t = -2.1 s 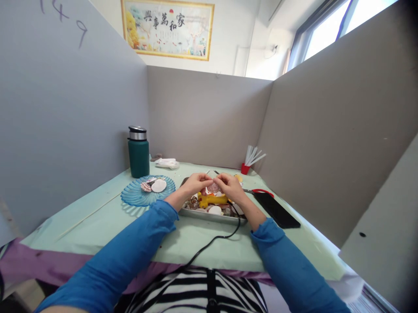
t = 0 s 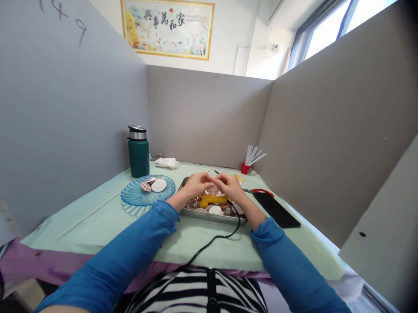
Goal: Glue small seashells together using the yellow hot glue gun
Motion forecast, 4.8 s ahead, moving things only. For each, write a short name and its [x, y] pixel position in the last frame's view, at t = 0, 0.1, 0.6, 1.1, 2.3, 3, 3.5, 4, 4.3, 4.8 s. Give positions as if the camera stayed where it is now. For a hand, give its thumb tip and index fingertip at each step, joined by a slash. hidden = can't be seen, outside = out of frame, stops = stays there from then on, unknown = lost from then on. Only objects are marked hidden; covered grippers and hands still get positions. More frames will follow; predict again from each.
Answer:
small pink and white glued seashell piece: [213, 188] [213, 188] [212, 187] [212, 183] [212, 184] [215, 181] [214, 180] [211, 177] stops
left hand: [215, 184]/[212, 184] [215, 184]/[212, 183] [215, 181]/[211, 181] [216, 189]/[213, 180] [215, 190]/[214, 182] [219, 186]/[217, 179] [215, 175]/[217, 182] [217, 178]/[216, 185] [215, 181]/[214, 187] [214, 181]/[213, 187]
right hand: [214, 180]/[215, 184] [214, 180]/[215, 184] [213, 182]/[212, 180] [216, 180]/[215, 179] [215, 180]/[215, 180] [223, 170]/[216, 175] [217, 177]/[215, 177] [216, 178]/[217, 181] stops

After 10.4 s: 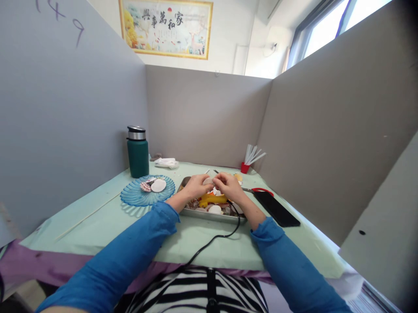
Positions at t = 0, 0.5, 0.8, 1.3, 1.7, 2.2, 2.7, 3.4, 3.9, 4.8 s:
left hand: [212, 185]/[211, 187] [212, 185]/[211, 186] [211, 185]/[211, 187] [211, 186]/[211, 187] [212, 185]/[211, 187] [213, 183]/[211, 188] [213, 183]/[210, 188] [213, 181]/[211, 182] stops

